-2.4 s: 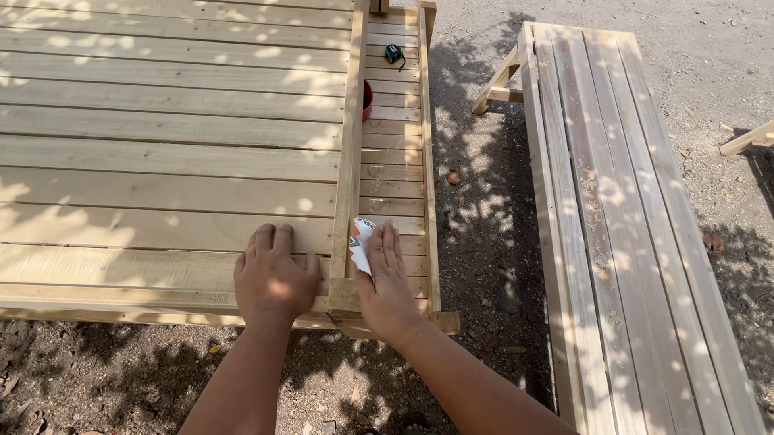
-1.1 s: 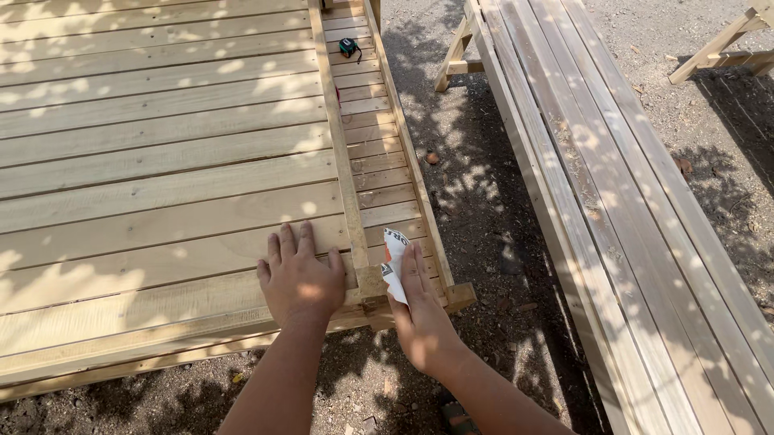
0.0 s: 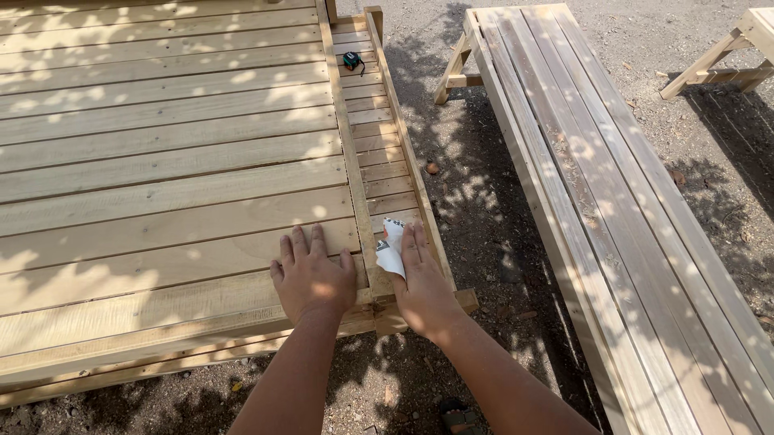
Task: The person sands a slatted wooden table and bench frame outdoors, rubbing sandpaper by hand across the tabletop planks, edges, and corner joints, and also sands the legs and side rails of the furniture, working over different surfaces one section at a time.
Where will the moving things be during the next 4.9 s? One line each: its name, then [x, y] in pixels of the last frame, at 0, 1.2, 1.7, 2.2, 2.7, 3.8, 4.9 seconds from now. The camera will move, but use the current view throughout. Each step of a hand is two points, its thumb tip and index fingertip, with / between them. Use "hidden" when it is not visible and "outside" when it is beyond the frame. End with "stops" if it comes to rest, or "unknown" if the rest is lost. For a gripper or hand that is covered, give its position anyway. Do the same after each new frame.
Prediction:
orange sandpaper sheet with white printed back: [391, 247] [396, 255] [398, 276] [382, 274] [384, 294] [394, 292] [396, 296]
left hand: [343, 252]/[312, 224] [345, 250]/[313, 225] [344, 249]/[312, 223] [342, 250]/[310, 225] [346, 250]/[313, 226] [293, 283]/[282, 275] [302, 300]/[290, 280]
right hand: [395, 278]/[417, 233] [395, 277]/[415, 228] [399, 291]/[415, 233] [374, 314]/[392, 255] [408, 309]/[370, 284] [436, 318]/[371, 304] [416, 315]/[360, 314]

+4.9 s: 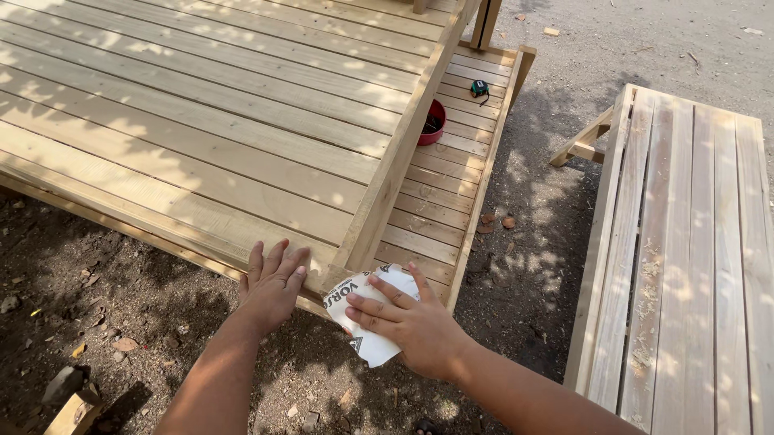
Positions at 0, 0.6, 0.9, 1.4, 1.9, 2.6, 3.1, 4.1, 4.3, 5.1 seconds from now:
orange sandpaper sheet with white printed back: [370, 313] [342, 295] [341, 299] [353, 305] [365, 306] [363, 306] [355, 299] [365, 305] [345, 293] [356, 301]
right hand: [378, 341]/[329, 308] [376, 334]/[328, 303] [372, 341]/[324, 309] [377, 346]/[330, 311] [362, 344]/[327, 311] [356, 341]/[326, 309] [360, 336]/[326, 312] [358, 338]/[326, 312] [366, 348]/[328, 314] [356, 332]/[323, 309]

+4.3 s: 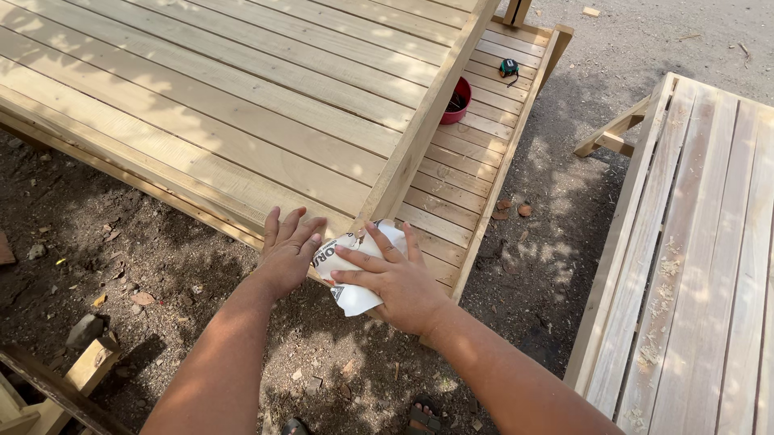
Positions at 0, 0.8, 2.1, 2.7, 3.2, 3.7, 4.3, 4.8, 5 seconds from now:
orange sandpaper sheet with white printed back: [358, 266] [368, 274] [373, 277] [366, 271] [381, 288] [414, 236] [396, 267] [422, 300] [427, 289]
left hand: [317, 236]/[322, 221] [318, 236]/[323, 221] [319, 236]/[325, 221] [319, 238]/[326, 222] [334, 219]/[345, 184] [339, 226]/[351, 187] [339, 226]/[354, 187] [338, 226]/[350, 186] [332, 227]/[347, 189]
right hand: [375, 320]/[340, 284] [367, 304]/[336, 279] [368, 304]/[338, 280] [359, 298]/[335, 274] [374, 312]/[360, 283] [402, 249]/[419, 218] [383, 279]/[412, 236] [410, 304]/[422, 282] [420, 299]/[407, 296]

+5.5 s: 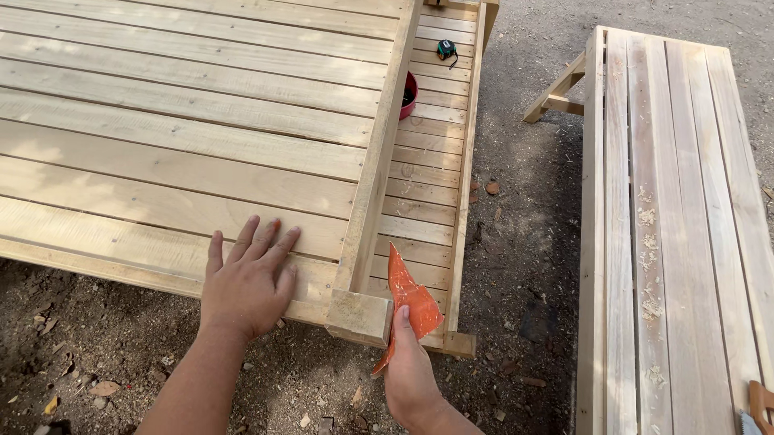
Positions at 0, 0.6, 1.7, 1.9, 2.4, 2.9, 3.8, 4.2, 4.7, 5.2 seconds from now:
orange sandpaper sheet with white printed back: [409, 307] [403, 277] [418, 321] [432, 256] [425, 246] [404, 279] [391, 267] [384, 313] [394, 327] [403, 317]
left hand: [289, 267]/[292, 226] [317, 301]/[331, 272] [333, 312]/[340, 270] [332, 321]/[311, 297] [349, 292]/[366, 284] [348, 283]/[370, 258] [349, 290]/[376, 266] [348, 286]/[373, 266] [345, 287]/[367, 266] [341, 285]/[360, 271]
right hand: [405, 309]/[378, 308] [403, 289]/[375, 289] [411, 316]/[397, 308] [420, 292]/[405, 280] [407, 267]/[394, 249] [393, 291]/[407, 258] [380, 288]/[371, 267] [378, 316]/[372, 296] [380, 317]/[405, 290] [398, 316]/[399, 281]

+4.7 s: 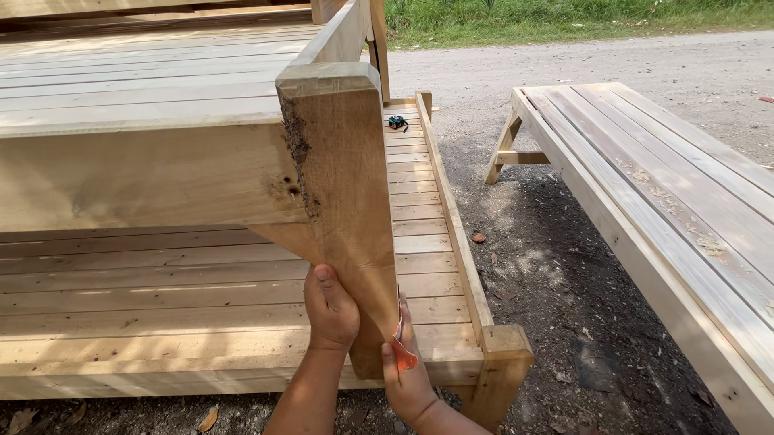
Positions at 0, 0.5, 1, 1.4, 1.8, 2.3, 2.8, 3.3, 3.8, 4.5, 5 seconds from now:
orange sandpaper sheet with white printed back: [403, 344] [410, 317] [411, 335] [412, 267] [411, 184] [407, 230] [407, 177] [407, 152] [405, 132] [399, 245] [370, 262]
left hand: [323, 269]/[351, 263] [317, 269]/[342, 273] [318, 269]/[345, 266] [321, 268]/[348, 264] [323, 268]/[350, 262] [325, 268]/[316, 238] [324, 270]/[307, 235] [324, 272]/[303, 239] [323, 271]/[309, 237] [329, 266]/[313, 236] [319, 287]/[324, 277]
right hand: [380, 332]/[405, 286] [403, 307]/[395, 275] [405, 322]/[387, 317] [406, 264]/[382, 245] [408, 200]/[370, 203] [405, 241]/[371, 246] [404, 209]/[379, 213] [405, 173]/[378, 173] [398, 142]/[362, 153] [378, 289]/[376, 248] [363, 313]/[344, 246]

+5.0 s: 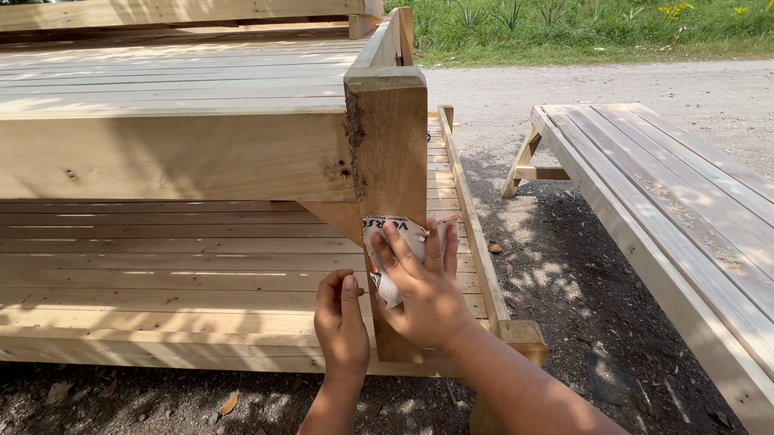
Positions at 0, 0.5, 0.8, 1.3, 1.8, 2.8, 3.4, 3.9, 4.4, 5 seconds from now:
orange sandpaper sheet with white printed back: [399, 251] [397, 273] [391, 306] [397, 297] [377, 205] [268, 275] [352, 177] [365, 191] [372, 207] [361, 117]
left hand: [351, 273]/[353, 266] [377, 298]/[375, 284] [350, 284]/[354, 273] [388, 259]/[319, 244] [389, 153]/[346, 151] [268, 284]/[283, 273] [405, 213]/[379, 172] [403, 224]/[406, 188] [416, 228]/[419, 197] [404, 177]/[410, 137]
right hand: [389, 300]/[377, 234] [414, 294]/[419, 245] [408, 290]/[407, 281] [391, 262]/[436, 272] [406, 212]/[448, 181] [366, 338]/[374, 312] [430, 240]/[398, 228] [438, 235]/[410, 237] [443, 229]/[403, 236] [444, 226]/[405, 235]

